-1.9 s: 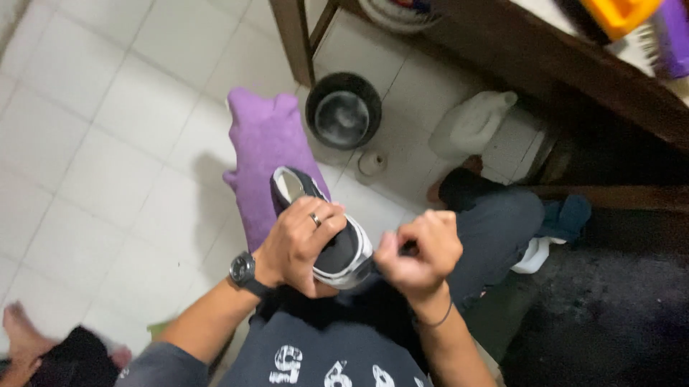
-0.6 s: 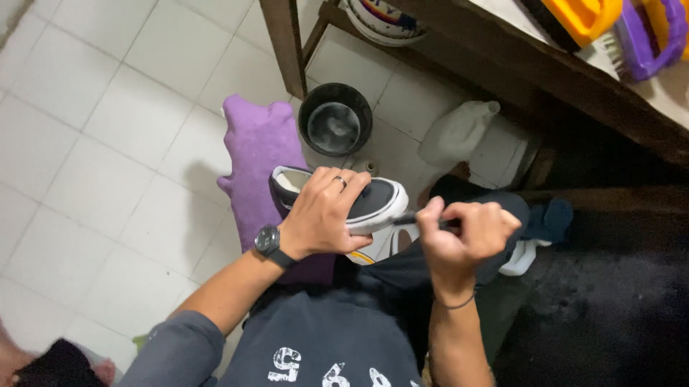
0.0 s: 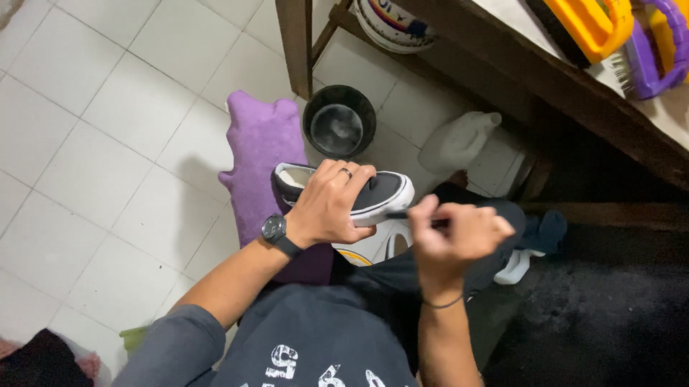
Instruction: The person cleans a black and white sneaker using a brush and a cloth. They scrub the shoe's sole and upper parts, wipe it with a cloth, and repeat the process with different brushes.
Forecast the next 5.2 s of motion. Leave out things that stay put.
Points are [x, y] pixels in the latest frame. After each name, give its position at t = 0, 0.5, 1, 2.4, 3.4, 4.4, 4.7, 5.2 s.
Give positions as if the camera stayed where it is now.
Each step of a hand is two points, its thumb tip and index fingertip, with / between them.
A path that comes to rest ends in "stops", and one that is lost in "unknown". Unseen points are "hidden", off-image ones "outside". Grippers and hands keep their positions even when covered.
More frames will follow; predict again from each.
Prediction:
black and white slip-on sneaker: [342, 195] [341, 192] [342, 189] [338, 190] [339, 190] [338, 183] [361, 158] [311, 145]
small black brush: [416, 218] [417, 214] [427, 210] [409, 215] [419, 209] [540, 197] outside outside
left hand: [385, 226]/[374, 173] [379, 223]/[371, 169] [381, 220]/[370, 168] [376, 222]/[364, 169] [380, 220]/[365, 170] [366, 214]/[356, 158] [376, 193]/[368, 135] [332, 166]/[314, 115]
right hand: [433, 201]/[437, 224] [429, 198]/[433, 219] [439, 194]/[439, 217] [426, 196]/[430, 219] [431, 191]/[431, 212] [552, 179]/[542, 197] outside outside

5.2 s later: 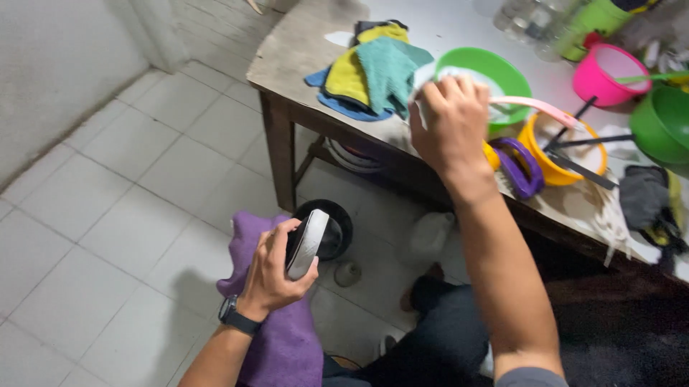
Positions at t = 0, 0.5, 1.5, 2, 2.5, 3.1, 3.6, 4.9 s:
black and white slip-on sneaker: [299, 246] [284, 242] [253, 277] [266, 306] [271, 299] [246, 288] [266, 284] [334, 313]
teal cloth: [390, 73] [328, 149] [271, 277] [326, 273] [297, 288] [280, 269] [361, 74] hidden
left hand: [317, 261]/[301, 223] [301, 266]/[286, 216] [302, 293]/[293, 257] [265, 368]/[280, 295] [280, 348]/[288, 293] [260, 311]/[258, 263] [280, 301]/[280, 257] [319, 263]/[353, 280]
right hand: [414, 102]/[426, 97] [346, 179]/[338, 170] [273, 269]/[273, 256] [327, 272]/[322, 267] [293, 298]/[289, 280] [293, 289]/[289, 271] [374, 104]/[400, 65] [359, 326]/[355, 314]

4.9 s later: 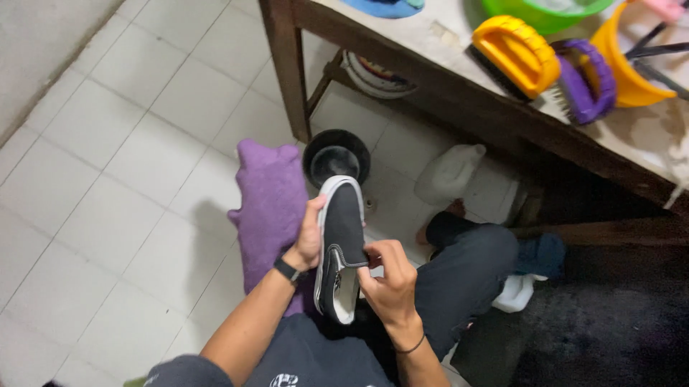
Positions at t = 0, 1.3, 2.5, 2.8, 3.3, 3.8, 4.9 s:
black and white slip-on sneaker: [340, 247] [331, 183] [322, 184] [321, 187] [314, 185] [315, 183] [294, 192]
long-handled pink brush: [668, 9] outside outside outside outside outside [296, 230]
left hand: [326, 197]/[362, 216] [302, 155]/[361, 183] [291, 154]/[348, 182] [291, 157]/[347, 184] [285, 157]/[340, 184] [286, 158]/[343, 181] [282, 157]/[298, 187]
right hand: [365, 261]/[361, 250] outside outside outside outside outside [273, 238]/[300, 240]

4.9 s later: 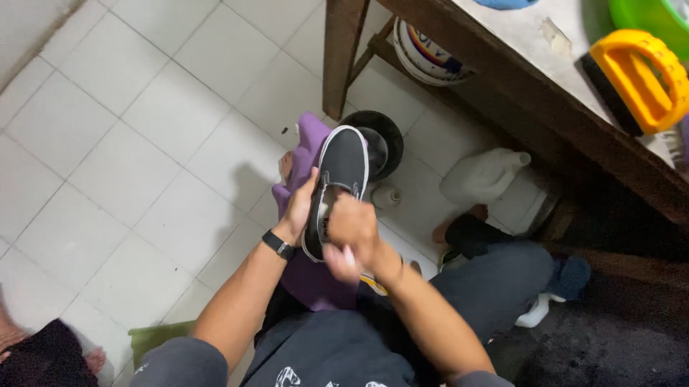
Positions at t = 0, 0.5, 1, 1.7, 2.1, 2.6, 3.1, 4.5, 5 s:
long-handled pink brush: [341, 239] [343, 240] [345, 262] [358, 258] [356, 250] [346, 258] [348, 257] [348, 232] [348, 260]
left hand: [329, 151]/[343, 187] [319, 163]/[335, 184] [320, 162]/[335, 189] [319, 168]/[333, 184] [322, 166]/[336, 182] [320, 165]/[324, 184] [316, 167]/[328, 183] [321, 170]/[333, 185] [317, 161]/[332, 182]
right hand: [317, 245]/[342, 248] [313, 244]/[338, 245] [334, 304]/[346, 292] [338, 302]/[359, 296] [334, 285]/[355, 276] [328, 313]/[350, 296] [337, 295]/[351, 284] [319, 259]/[342, 260] [329, 304]/[354, 304]

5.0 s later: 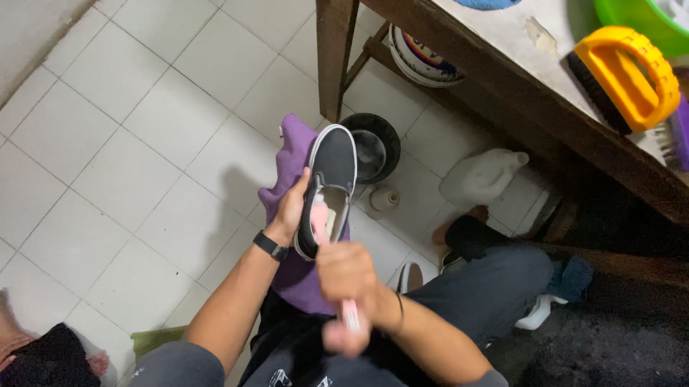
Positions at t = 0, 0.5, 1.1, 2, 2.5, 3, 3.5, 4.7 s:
long-handled pink brush: [335, 263] [347, 275] outside [452, 196] [327, 259] [331, 246] [338, 251] [330, 268]
left hand: [311, 166]/[325, 187] [310, 173]/[334, 182] [307, 175]/[337, 183] [303, 172]/[330, 178] [308, 174]/[328, 180] [317, 174]/[336, 187] [318, 175]/[339, 194] [318, 170]/[329, 193]
right hand: [313, 307]/[340, 307] [350, 320]/[368, 310] outside unknown

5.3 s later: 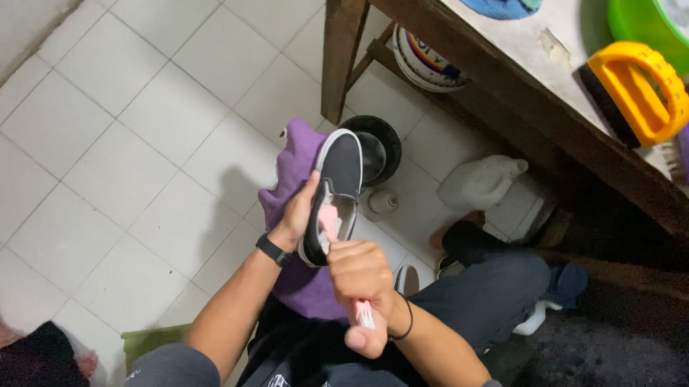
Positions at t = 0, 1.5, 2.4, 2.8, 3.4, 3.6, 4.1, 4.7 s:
long-handled pink brush: [346, 264] [337, 244] [341, 245] [345, 233] [348, 231] [343, 235] [347, 257] [343, 268]
left hand: [322, 164]/[334, 188] [321, 170]/[333, 188] [323, 172]/[339, 184] [333, 172]/[345, 179] [336, 175]/[344, 179] [322, 173]/[334, 199] [327, 176]/[338, 207] [325, 175]/[337, 191]
right hand: [336, 287]/[340, 282] [323, 285]/[339, 283] [326, 293]/[347, 276] [319, 259]/[347, 259] [321, 253]/[346, 252] [321, 273]/[346, 265] [324, 289]/[343, 282] [323, 318]/[346, 301]

